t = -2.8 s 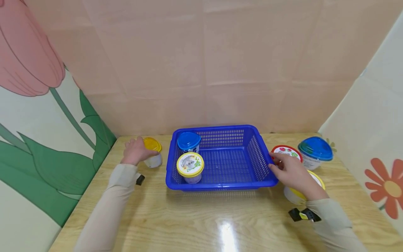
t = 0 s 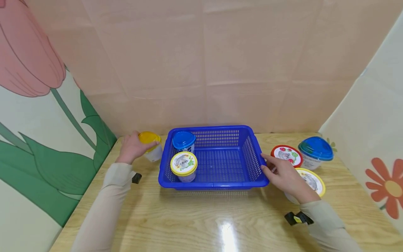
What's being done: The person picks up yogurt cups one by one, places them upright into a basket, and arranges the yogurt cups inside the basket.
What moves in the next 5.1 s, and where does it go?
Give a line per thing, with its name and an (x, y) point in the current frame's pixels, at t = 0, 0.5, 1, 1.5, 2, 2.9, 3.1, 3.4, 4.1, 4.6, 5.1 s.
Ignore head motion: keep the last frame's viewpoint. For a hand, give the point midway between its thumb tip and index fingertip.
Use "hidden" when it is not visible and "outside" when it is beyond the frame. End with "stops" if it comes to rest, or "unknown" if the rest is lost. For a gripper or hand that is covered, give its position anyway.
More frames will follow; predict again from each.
yogurt cup with yellow domed lid: (150, 145) (150, 136) (155, 130) (161, 127) (171, 124) (189, 123) (193, 124) (200, 126) (207, 135) (207, 141) (208, 144)
left hand: (155, 138) (156, 130) (158, 123) (166, 120) (174, 116) (193, 115) (197, 116) (205, 118) (215, 127) (216, 134) (218, 137)

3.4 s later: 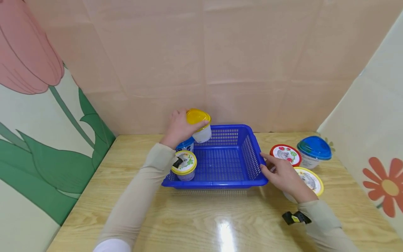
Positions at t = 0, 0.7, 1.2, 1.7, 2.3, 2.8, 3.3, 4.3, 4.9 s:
yogurt cup with yellow domed lid: (200, 125) (206, 134) (207, 140) stops
left hand: (204, 117) (214, 126) (216, 133) (217, 136) (219, 136) (218, 136) (216, 135) (190, 127) (170, 147)

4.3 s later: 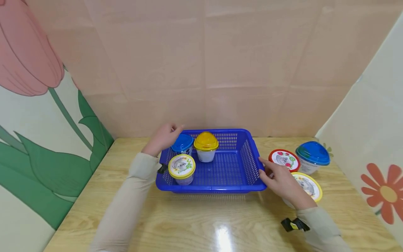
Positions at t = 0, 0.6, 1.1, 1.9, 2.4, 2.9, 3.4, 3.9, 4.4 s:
yogurt cup with yellow-rimmed koala lid: (303, 190) (303, 190) (303, 190) (303, 190) (303, 190) (303, 190) (303, 190) (303, 190) (294, 187)
left hand: (188, 130) (168, 150) (170, 154) (171, 153) (171, 154) (171, 153) (170, 150) (171, 152) (170, 154)
right hand: (266, 165) (266, 165) (266, 165) (266, 165) (267, 164) (266, 165) (283, 165) (306, 176) (309, 185)

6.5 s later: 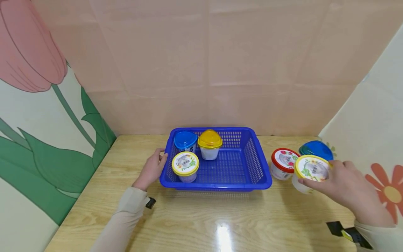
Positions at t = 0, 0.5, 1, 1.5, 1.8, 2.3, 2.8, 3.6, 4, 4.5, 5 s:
yogurt cup with yellow-rimmed koala lid: (311, 174) (311, 165) (304, 155) (288, 146) (277, 144) (260, 143) (242, 146) (225, 155) (220, 159) (215, 161) (214, 165)
right hand: (325, 176) (322, 169) (313, 156) (296, 145) (287, 144) (271, 143) (252, 145) (234, 155) (228, 157) (224, 159) (223, 165)

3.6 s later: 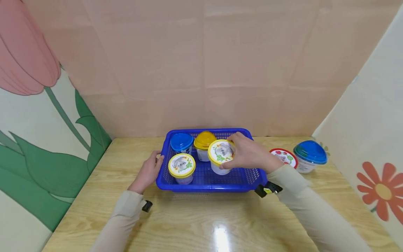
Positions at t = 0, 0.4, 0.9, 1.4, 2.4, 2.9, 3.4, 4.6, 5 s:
yogurt cup with yellow-rimmed koala lid: (222, 156) (216, 160) (212, 162) (210, 166) stops
right hand: (231, 155) (224, 158) (220, 160) (219, 166) (217, 168) (217, 165) (220, 167) (249, 152) (271, 153)

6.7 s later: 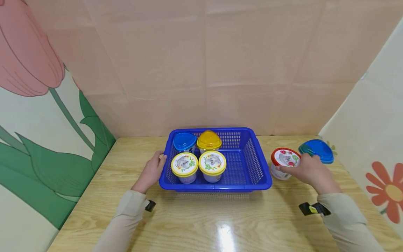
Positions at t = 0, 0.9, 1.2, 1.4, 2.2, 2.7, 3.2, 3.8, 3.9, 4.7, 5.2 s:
yogurt cup with red-rimmed koala lid: (285, 163) (285, 163) (285, 163) (285, 163) (284, 164) (285, 159) (286, 155) (287, 150) (287, 149) (283, 139) (274, 135)
right hand: (300, 166) (297, 163) (298, 161) (298, 160) (298, 162) (298, 159) (299, 156) (300, 152) (300, 151) (294, 142) (286, 137)

